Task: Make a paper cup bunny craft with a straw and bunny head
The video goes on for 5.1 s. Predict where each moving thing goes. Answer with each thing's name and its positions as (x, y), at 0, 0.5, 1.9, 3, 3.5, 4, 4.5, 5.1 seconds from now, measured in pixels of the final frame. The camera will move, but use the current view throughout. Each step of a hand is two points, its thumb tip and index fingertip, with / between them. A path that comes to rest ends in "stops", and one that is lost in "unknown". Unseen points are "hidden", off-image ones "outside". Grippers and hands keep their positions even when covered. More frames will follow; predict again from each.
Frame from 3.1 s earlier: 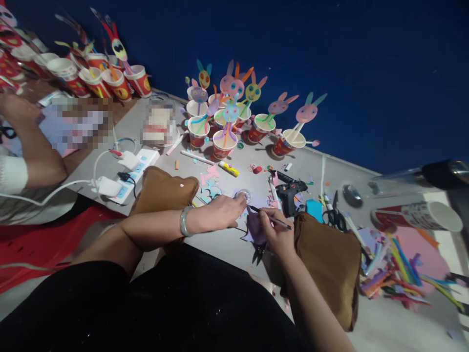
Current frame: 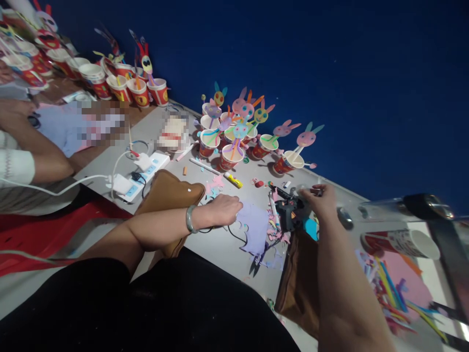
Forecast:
black pen: hidden (268, 192) (265, 217) (287, 227) (268, 220) (267, 220) (267, 220) (266, 228)
small red cap: (259, 184) (258, 184) (252, 214) (271, 216) (253, 215) (253, 214) (253, 215) (251, 222)
left hand: (232, 213)/(234, 212) (228, 208)/(231, 209) (230, 216)/(231, 218) (237, 228)/(240, 215) (238, 234)/(244, 217) (241, 238)/(241, 221) (242, 240)/(242, 223) (241, 234)/(241, 217)

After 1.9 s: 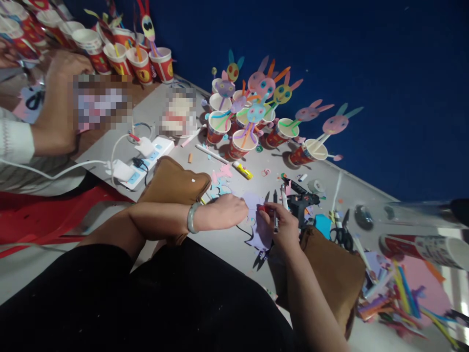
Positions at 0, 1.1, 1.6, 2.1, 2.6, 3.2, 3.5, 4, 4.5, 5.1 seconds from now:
black pen: (276, 212) (300, 225) (279, 217) (277, 215) (278, 216) (275, 224) (294, 231) (314, 238) (282, 221) (290, 219)
lavender paper sheet: (256, 211) (256, 211) (256, 211) (256, 211) (256, 211) (256, 211) (261, 206) (261, 202) (269, 194) (281, 187)
small red cap: (262, 208) (283, 212) (262, 210) (262, 209) (263, 210) (259, 217) (278, 216) (296, 221) (269, 218) (280, 212)
left hand: (237, 209)/(238, 211) (243, 221)/(248, 208) (244, 228)/(252, 210) (247, 233)/(248, 214) (248, 235)/(249, 216) (247, 228)/(249, 210) (251, 237)/(260, 224) (255, 240)/(261, 233) (258, 194)/(267, 190) (259, 190)/(267, 187)
right hand: (261, 210)/(263, 205) (281, 214)/(286, 210) (265, 213)/(266, 208) (264, 212)/(264, 206) (265, 212)/(265, 207) (262, 220)/(263, 214) (277, 220)/(281, 213) (295, 226)/(300, 219) (270, 222)/(268, 217) (282, 214)/(283, 210)

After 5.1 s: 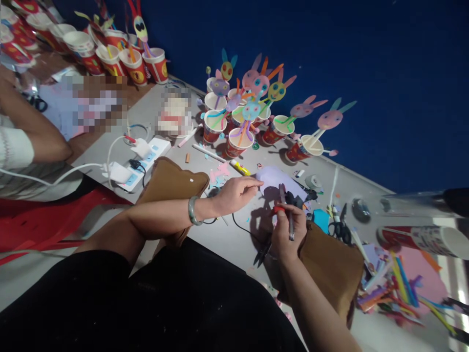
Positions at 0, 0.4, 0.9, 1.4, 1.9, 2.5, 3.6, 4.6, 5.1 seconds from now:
black pen: (288, 215) (293, 227) (290, 199) (312, 227) (278, 209) (282, 211) (267, 197) stops
lavender paper sheet: (278, 184) (269, 168) (242, 183) (254, 195) (257, 199) (256, 190) stops
small red cap: (278, 208) (282, 216) (277, 190) (296, 215) (267, 207) (271, 207) (253, 198) stops
left hand: (257, 187)/(265, 184) (256, 173)/(254, 174) (261, 211)/(259, 214) (263, 232)/(257, 233) (256, 228)/(254, 229) (244, 215)/(244, 216) (243, 213)/(246, 214) (244, 211)/(249, 209) (243, 210)/(246, 210)
right hand: (281, 211)/(282, 207) (283, 218)/(285, 214) (279, 189)/(280, 189) (300, 216)/(301, 212) (267, 209)/(267, 204) (268, 210)/(269, 205) (253, 202)/(254, 193) stops

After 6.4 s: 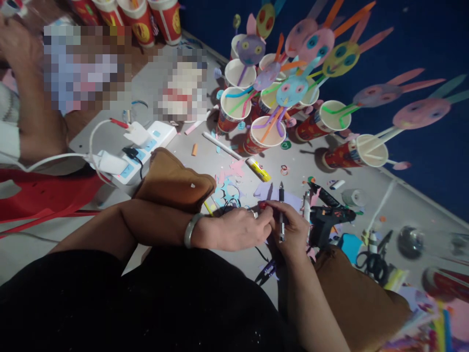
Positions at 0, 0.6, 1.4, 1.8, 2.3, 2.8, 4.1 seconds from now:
black pen: (281, 212) (286, 199) (292, 181) (285, 181) (292, 191) (303, 215) (263, 241)

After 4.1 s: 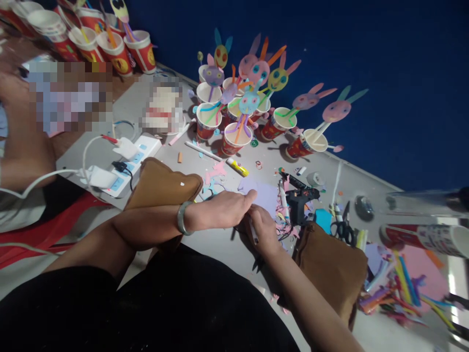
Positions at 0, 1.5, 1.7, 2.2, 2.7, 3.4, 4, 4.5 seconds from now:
black pen: (252, 227) (266, 225) (278, 229) (261, 195) (239, 210) (279, 210) (271, 202) (271, 201)
small red cap: (253, 193) (254, 193) (254, 191) (252, 196) (259, 198) (269, 202) (258, 200) (257, 197)
left hand: (242, 209)/(249, 201) (241, 209)/(250, 201) (242, 207)/(251, 198) (243, 197)/(253, 189) (241, 180)/(244, 172) (245, 189)/(253, 188) (235, 211)/(243, 211) (233, 212)/(243, 211)
right hand: (246, 217)/(241, 211) (253, 216)/(253, 213) (263, 215)/(262, 209) (249, 200)/(249, 189) (234, 209)/(228, 203) (269, 207)/(266, 198) (258, 201)/(258, 197) (259, 202)/(257, 194)

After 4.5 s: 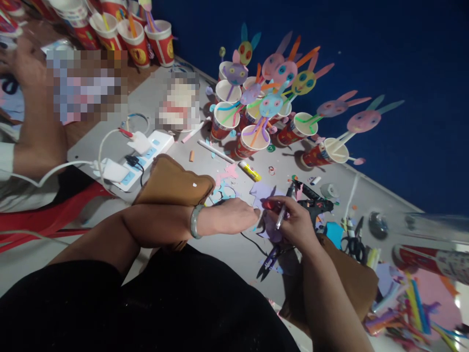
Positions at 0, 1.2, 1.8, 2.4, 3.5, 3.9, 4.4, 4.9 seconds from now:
black pen: (283, 210) (283, 211) (282, 211) (282, 210) (286, 186) (289, 188) (302, 207) (295, 227)
left hand: (242, 217)/(251, 216) (243, 217)/(252, 214) (242, 217)/(253, 215) (248, 216)/(266, 207) (258, 228)/(267, 205) (254, 225)/(268, 207) (250, 219)/(268, 205) (248, 216)/(267, 205)
right hand: (269, 209)/(268, 201) (268, 208)/(268, 203) (269, 208)/(268, 204) (271, 209)/(268, 203) (269, 190)/(270, 197) (273, 192)/(273, 197) (281, 202)/(279, 207) (277, 214)/(275, 215)

